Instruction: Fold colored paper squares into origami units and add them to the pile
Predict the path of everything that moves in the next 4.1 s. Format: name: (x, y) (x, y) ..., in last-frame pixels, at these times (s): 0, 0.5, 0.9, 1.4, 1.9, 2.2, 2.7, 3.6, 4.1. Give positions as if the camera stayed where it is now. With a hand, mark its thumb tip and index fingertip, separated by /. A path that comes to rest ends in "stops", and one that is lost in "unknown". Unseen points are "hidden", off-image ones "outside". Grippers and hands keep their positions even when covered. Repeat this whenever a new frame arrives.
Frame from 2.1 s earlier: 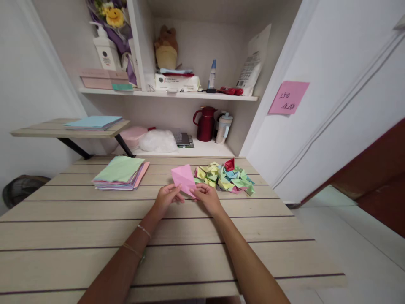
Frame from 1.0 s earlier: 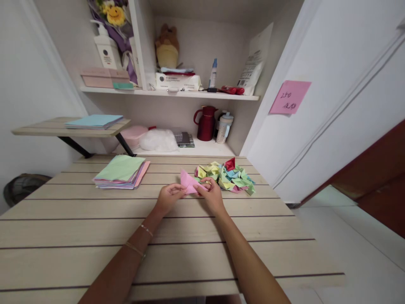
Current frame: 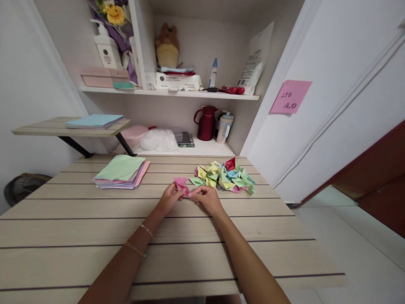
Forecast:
pink origami paper: (182, 186) (189, 199) (190, 198) (185, 197) (185, 196) (186, 197) (186, 196) (191, 193) (186, 187)
left hand: (186, 190)/(186, 186) (187, 204)/(192, 192) (187, 190)/(188, 187) (184, 192)/(182, 186) (183, 193)/(185, 183) (185, 193)/(186, 184) (184, 192)/(186, 184) (185, 192)/(185, 187) (179, 184)/(178, 184)
right hand: (189, 196)/(192, 197) (194, 198)/(186, 188) (198, 194)/(190, 187) (190, 202)/(187, 190) (188, 206)/(186, 192) (190, 200)/(187, 193) (189, 200)/(188, 191) (195, 189)/(193, 188) (199, 186)/(195, 186)

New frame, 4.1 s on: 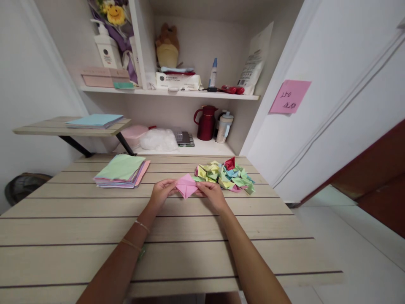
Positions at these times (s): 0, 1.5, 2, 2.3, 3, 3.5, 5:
pink origami paper: (186, 186) (182, 193) (184, 198) (189, 194) (186, 192) (188, 189) (191, 191)
left hand: (179, 183)/(178, 183) (181, 191)/(181, 181) (184, 191)/(185, 183) (185, 193)/(183, 181) (187, 204)/(187, 186) (185, 196)/(185, 188) (188, 196)/(191, 194)
right hand: (198, 185)/(195, 185) (187, 200)/(185, 198) (190, 194)/(190, 195) (194, 190)/(197, 181) (194, 188)/(192, 183) stops

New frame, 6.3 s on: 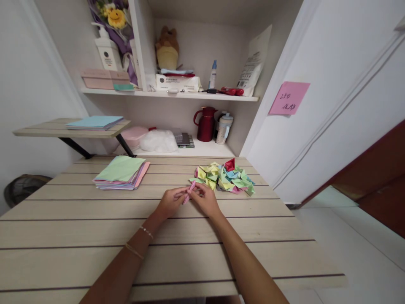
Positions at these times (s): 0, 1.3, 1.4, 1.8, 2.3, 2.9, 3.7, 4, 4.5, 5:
left hand: (188, 197)/(192, 188) (184, 194)/(187, 185) (185, 195)/(188, 185) (181, 194)/(183, 186) (187, 193)/(186, 188) (183, 189)/(186, 188) (186, 192)/(184, 190) (185, 192)/(185, 189) (186, 193)/(185, 184) (186, 192)/(184, 187)

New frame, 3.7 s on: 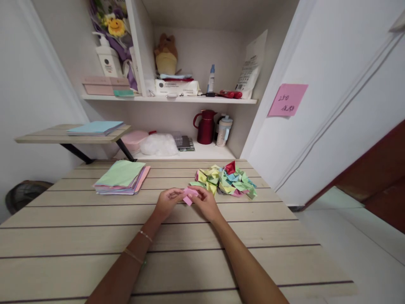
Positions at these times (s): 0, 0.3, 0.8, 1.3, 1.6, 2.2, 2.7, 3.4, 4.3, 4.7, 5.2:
pink origami paper: (189, 196) (189, 196) (189, 195) (186, 198) (186, 204) (186, 188) (189, 188) (188, 192) (189, 192) (186, 196) (190, 195)
right hand: (190, 196)/(189, 188) (193, 194)/(188, 191) (194, 192)/(192, 183) (191, 195)/(188, 189) (190, 198)/(188, 196) (188, 199)/(187, 198) (192, 194)/(188, 193) (194, 196)/(188, 189) (196, 192)/(194, 185) (193, 194)/(190, 187) (192, 198)/(191, 191)

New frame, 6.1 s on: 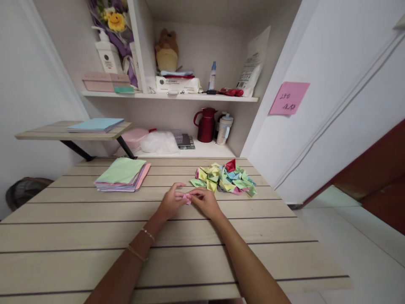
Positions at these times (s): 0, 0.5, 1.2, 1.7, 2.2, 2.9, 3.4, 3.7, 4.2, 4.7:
pink origami paper: (187, 198) (188, 194) (188, 195) (187, 193) (190, 190) (183, 187) (183, 188) (182, 192) (183, 194) (208, 175)
left hand: (190, 199)/(186, 189) (188, 196)/(187, 193) (189, 198)/(191, 195) (186, 191)/(184, 189) (189, 195)/(187, 190) (184, 189)/(182, 190) (182, 187)/(182, 186) (176, 182)/(183, 182) (180, 185)/(179, 178) unknown
right hand: (189, 197)/(187, 196) (192, 196)/(191, 194) (193, 196)/(189, 194) (192, 197)/(190, 197) (193, 193)/(192, 193) (189, 195)/(187, 194) (192, 193)/(191, 186) (193, 193)/(190, 189) (191, 196)/(187, 195) (210, 186)/(211, 176)

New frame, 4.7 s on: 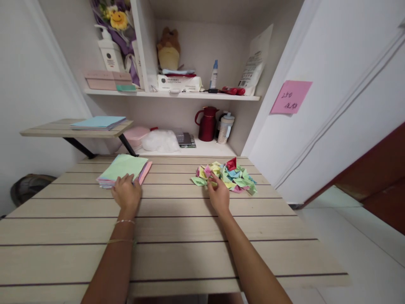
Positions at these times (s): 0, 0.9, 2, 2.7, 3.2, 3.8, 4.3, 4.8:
light green paper square: (124, 164) (126, 158) (189, 180) (191, 181) (194, 181) (182, 178) (185, 188) (182, 187)
right hand: (210, 183)/(212, 174) (207, 183)/(217, 169) (200, 189)/(199, 183) (201, 183)/(208, 173) (201, 184)/(203, 174) (197, 188)/(194, 180) (195, 189)/(195, 184) (190, 195)/(189, 191)

